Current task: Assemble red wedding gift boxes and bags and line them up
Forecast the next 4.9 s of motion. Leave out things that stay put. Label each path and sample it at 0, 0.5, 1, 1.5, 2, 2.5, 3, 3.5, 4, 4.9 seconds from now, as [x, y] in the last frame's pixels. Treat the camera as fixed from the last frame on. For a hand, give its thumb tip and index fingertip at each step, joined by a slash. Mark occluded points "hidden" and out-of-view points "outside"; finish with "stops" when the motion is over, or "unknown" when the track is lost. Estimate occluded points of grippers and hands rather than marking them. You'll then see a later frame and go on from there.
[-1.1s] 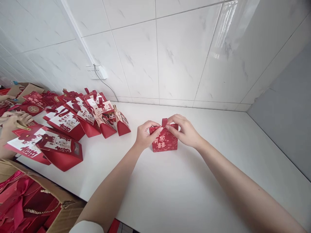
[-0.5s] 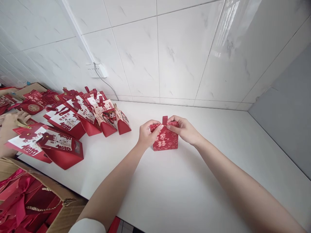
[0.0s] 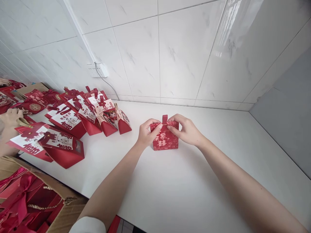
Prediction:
red floral gift box with gold characters: [165, 137] [165, 140] [168, 144] [165, 138] [165, 138] [169, 136] [174, 135] [166, 141] stops
left hand: [162, 126]/[161, 125] [164, 127]/[162, 127] [164, 128]/[164, 130] [149, 118]/[152, 117] [154, 132]/[153, 130] unknown
right hand: [170, 127]/[169, 126] [168, 126]/[167, 129] [170, 127]/[168, 131] [181, 115]/[177, 116] [178, 127]/[177, 128] [178, 130]/[174, 107] [177, 126]/[176, 128] [173, 131]/[171, 129] [169, 121]/[169, 126] [174, 122]/[174, 124]

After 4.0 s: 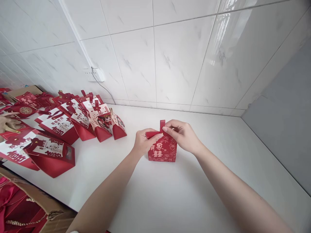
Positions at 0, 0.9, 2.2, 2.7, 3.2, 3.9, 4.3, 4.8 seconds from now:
red floral gift box with gold characters: [163, 148] [162, 147] [162, 129] [161, 130] [159, 129] [159, 130] [161, 123] [161, 122]
left hand: [162, 136]/[160, 136] [158, 134]/[159, 135] [162, 144]/[158, 128] [157, 135]/[157, 132] [155, 134]/[153, 127] [160, 138]/[159, 128] [158, 136]/[154, 128] [152, 130]/[150, 133]
right hand: [164, 128]/[164, 133] [169, 128]/[169, 131] [175, 128]/[166, 130] [165, 135]/[164, 133] [165, 135]/[162, 133] [173, 129]/[162, 133] [174, 129]/[166, 127] [171, 131]/[169, 128]

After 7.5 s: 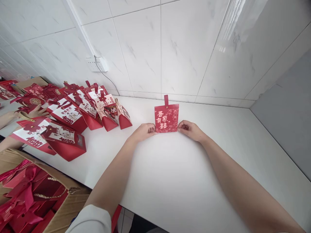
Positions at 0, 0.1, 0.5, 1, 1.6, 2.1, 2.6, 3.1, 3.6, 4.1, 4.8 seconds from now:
red floral gift box with gold characters: [167, 118] [167, 119] [167, 121] [169, 126] [166, 119] [166, 119] [168, 119] [167, 119] [165, 119] stops
left hand: [157, 133]/[155, 133] [157, 133]/[155, 133] [156, 132]/[157, 133] [156, 132]/[158, 135] [156, 131]/[154, 133] [156, 132]/[155, 133] [159, 122]/[156, 127] [156, 119]/[156, 126] [154, 121]/[153, 119] [163, 132]/[160, 132] [162, 129]/[160, 132]
right hand: [178, 129]/[179, 130] [178, 130]/[178, 130] [178, 131]/[178, 131] [178, 130]/[180, 132] [177, 129]/[177, 130] [177, 129]/[178, 130] [179, 120]/[180, 127] [179, 118]/[179, 127] [172, 125]/[171, 118] [169, 130]/[176, 133] [172, 130]/[173, 133]

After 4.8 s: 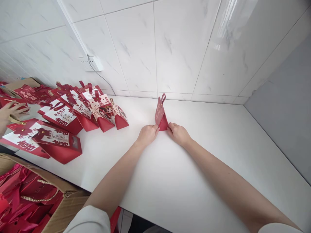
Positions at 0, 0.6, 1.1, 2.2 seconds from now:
red floral gift box with gold characters: [161, 117] [165, 114] [164, 117] [169, 110]
left hand: [159, 128]/[157, 131] [158, 127]/[156, 124] [157, 123]/[158, 125] [159, 125]/[154, 114]
right hand: [169, 129]/[169, 132] [177, 117]/[177, 114] [175, 117]/[175, 124] [171, 120]/[170, 118]

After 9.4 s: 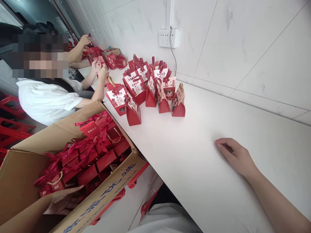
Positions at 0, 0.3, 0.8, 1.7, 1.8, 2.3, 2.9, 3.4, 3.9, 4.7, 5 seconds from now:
red and white gift box with window: [133, 110] [133, 110] [133, 110] [208, 122] [212, 130] [216, 130] [220, 131] [220, 131] [213, 114] [215, 110] [216, 111]
right hand: [219, 145]/[216, 144] [220, 145]/[216, 144] [219, 144]/[216, 143] [222, 140]/[217, 140] [230, 137]/[223, 137] [224, 118]/[221, 116] [234, 116]/[236, 123] [234, 118]/[231, 122] [230, 117]/[222, 110] [233, 115]/[218, 117] [233, 116]/[218, 113]

